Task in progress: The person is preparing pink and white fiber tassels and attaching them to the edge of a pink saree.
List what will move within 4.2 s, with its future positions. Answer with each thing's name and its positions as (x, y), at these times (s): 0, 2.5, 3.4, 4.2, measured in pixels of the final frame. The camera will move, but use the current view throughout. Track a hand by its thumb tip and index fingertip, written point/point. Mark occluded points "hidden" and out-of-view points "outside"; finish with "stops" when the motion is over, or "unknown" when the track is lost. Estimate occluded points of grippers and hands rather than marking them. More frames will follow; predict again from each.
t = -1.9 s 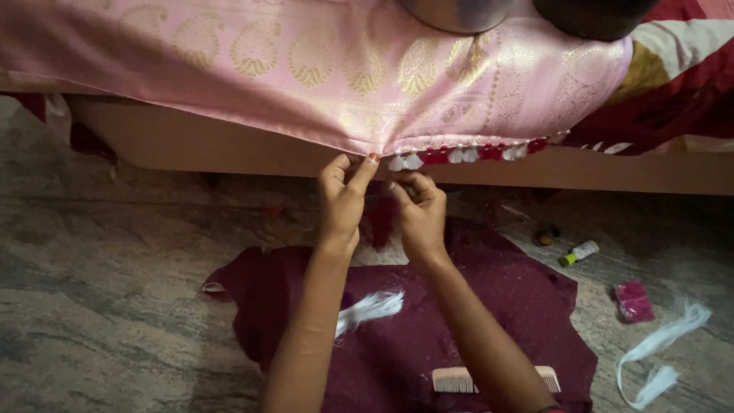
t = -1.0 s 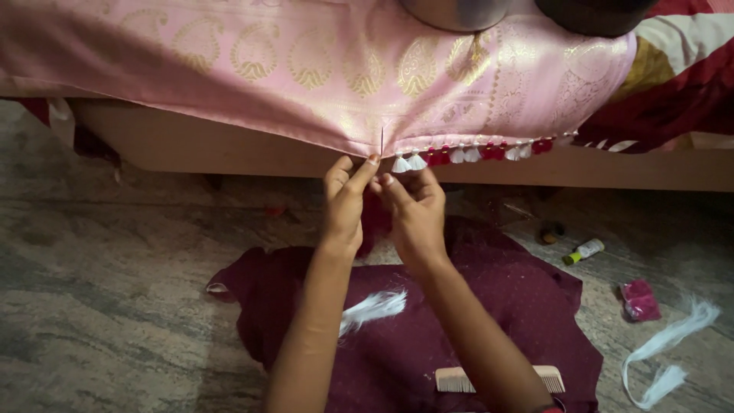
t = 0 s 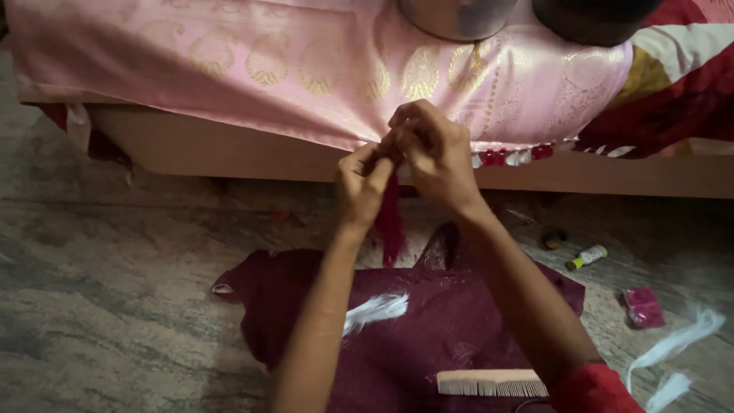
dark pink fiber bundle: (390, 212) (408, 130) (401, 332) (381, 219)
left hand: (392, 162)/(398, 162) (382, 174)/(371, 172) (368, 160)/(371, 160) (370, 167)/(376, 169)
right hand: (405, 131)/(392, 129) (538, 150)/(517, 161) (394, 275)/(384, 265) (382, 185)/(378, 180)

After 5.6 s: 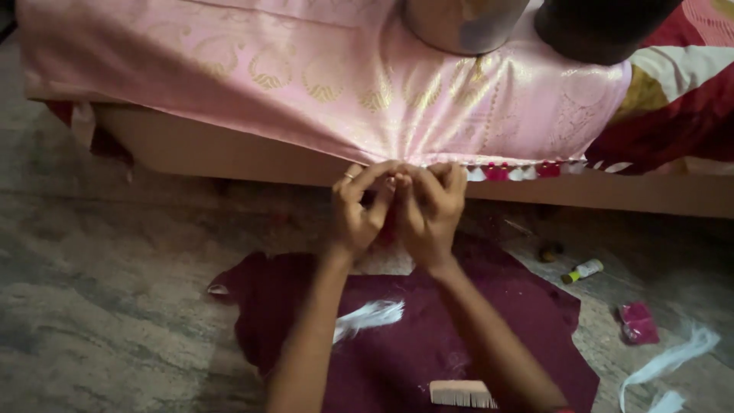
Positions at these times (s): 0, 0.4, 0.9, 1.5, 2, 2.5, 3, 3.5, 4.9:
dark pink fiber bundle: (390, 218) (392, 204) (403, 132) (414, 94) (415, 115) (390, 240) (384, 213) (384, 214) (381, 223)
peach plastic comb: (476, 395) (476, 395) (476, 395) (476, 395) (476, 395) (476, 395) (476, 395) (476, 395) (469, 203)
left hand: (386, 181)/(391, 161) (395, 173)/(404, 167) (383, 172)/(400, 164) (377, 173)/(399, 174) (390, 184)/(395, 170) (381, 184)/(365, 183) (381, 194)/(369, 192) (381, 180)/(384, 180) (387, 175)/(394, 181)
right hand: (405, 172)/(404, 166) (409, 141)/(401, 138) (454, 37)/(448, 20) outside (572, 10)/outside (399, 321)/(394, 326) (393, 188)/(386, 205) (386, 197)/(376, 200) (442, 213)/(415, 196)

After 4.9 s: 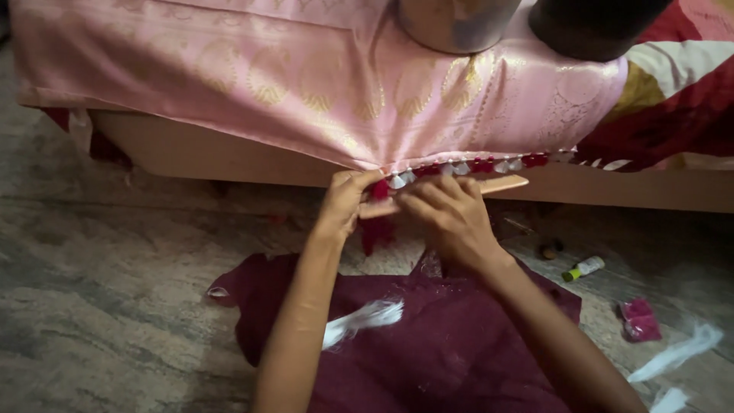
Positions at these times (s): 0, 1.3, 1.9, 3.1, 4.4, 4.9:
dark pink fiber bundle: (374, 218) (382, 218) (380, 221) (378, 192) (370, 191) (369, 185)
peach plastic comb: (445, 196) (471, 300) (467, 365) stops
thin gold thread: hidden hidden (457, 80) (468, 81) (417, 241) hidden
left hand: (379, 172)/(387, 177) (384, 183)/(387, 189) (370, 199)/(366, 187) (378, 189)/(380, 182) (372, 188)/(370, 182) (371, 180)/(369, 175)
right hand: (431, 208)/(404, 191) (439, 274)/(427, 270) (376, 193)/(367, 199) (478, 92)/(465, 90) (457, 275)/(453, 270) unknown

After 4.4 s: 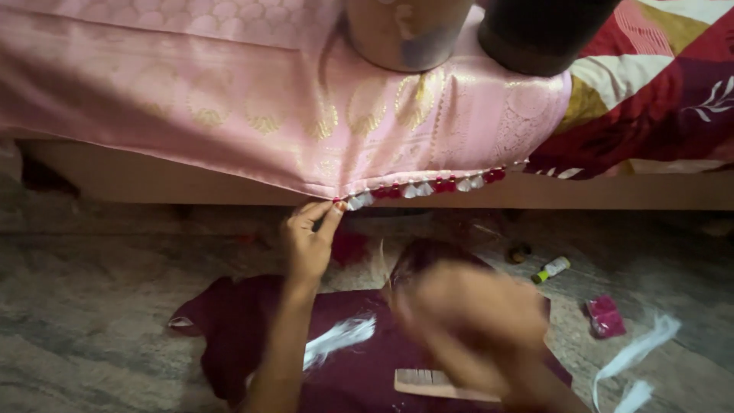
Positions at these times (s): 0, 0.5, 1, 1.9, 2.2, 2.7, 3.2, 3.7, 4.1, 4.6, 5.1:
dark pink fiber bundle: (337, 209) (336, 202) (335, 204) (333, 204) (333, 223) (340, 222) (332, 231) (343, 211) (338, 221) stops
thin gold thread: (384, 270) hidden hidden hidden (346, 209) (343, 201) (347, 203) (351, 205) (351, 203) (352, 205) (353, 208)
left hand: (339, 206)/(337, 199) (337, 198)/(335, 192) (339, 202)/(339, 196) (336, 200)/(333, 193) (335, 203)/(341, 197) (341, 204)/(345, 201) (344, 215)/(337, 211) (345, 210)/(352, 207) (348, 212)/(346, 212) stops

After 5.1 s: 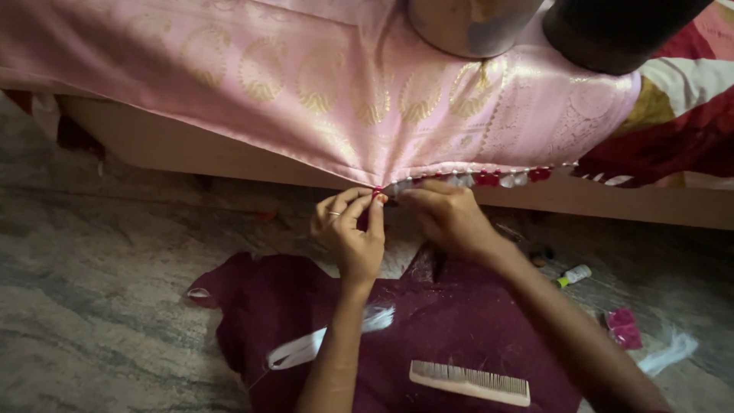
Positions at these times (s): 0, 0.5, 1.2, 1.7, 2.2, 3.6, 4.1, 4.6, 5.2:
dark pink fiber bundle: (372, 206) (369, 214) (379, 207) (382, 219) (387, 201) (389, 218) stops
left hand: (379, 199)/(377, 198) (379, 202)/(371, 195) (382, 202)/(376, 199) (382, 195)/(383, 201) (387, 194)/(379, 189) (383, 187)/(382, 182) (380, 182)/(378, 181) (386, 186)/(382, 181) (384, 188)/(382, 184)
right hand: (408, 201)/(396, 194) (352, 185)/(360, 178) (395, 207)/(390, 193) (400, 194)/(399, 188) (395, 185)/(391, 188) (400, 195)/(398, 186) (406, 196)/(403, 196) (406, 186)/(405, 176) (404, 195)/(406, 187)

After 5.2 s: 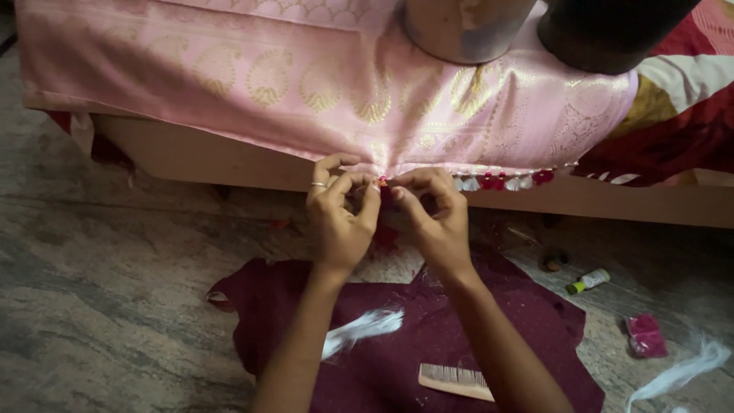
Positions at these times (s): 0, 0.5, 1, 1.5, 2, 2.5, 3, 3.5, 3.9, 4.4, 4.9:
dark pink fiber bundle: (387, 212) (387, 212) (387, 212) (378, 202) (374, 235) (374, 235) (374, 235) (374, 235) (374, 235) (370, 256) (356, 256)
black-handled scissors: hidden outside outside outside outside (509, 379) (440, 284) (438, 277) (455, 282) (499, 250) (455, 224)
thin gold thread: (384, 184) (381, 174) (385, 165) (375, 172) (367, 177) (366, 180) (366, 184) (363, 191) hidden hidden hidden
left hand: (374, 186)/(373, 182) (362, 169)/(360, 169) (370, 154)/(382, 180) (382, 186)/(368, 168) (362, 182)/(362, 181) (355, 186)/(360, 185) (356, 190)/(358, 191) (360, 194)/(362, 194) (362, 172)/(355, 165) (375, 188)/(385, 188) (365, 196)/(377, 195)
right hand: (394, 193)/(396, 185) (404, 180)/(408, 175) (405, 163)/(404, 164) (417, 334)/(414, 330) outside outside/(523, 392) (466, 313)/(466, 319) (456, 304)/(462, 309) (483, 312)/(485, 318) (517, 285)/(537, 269) (483, 256)/(491, 223)

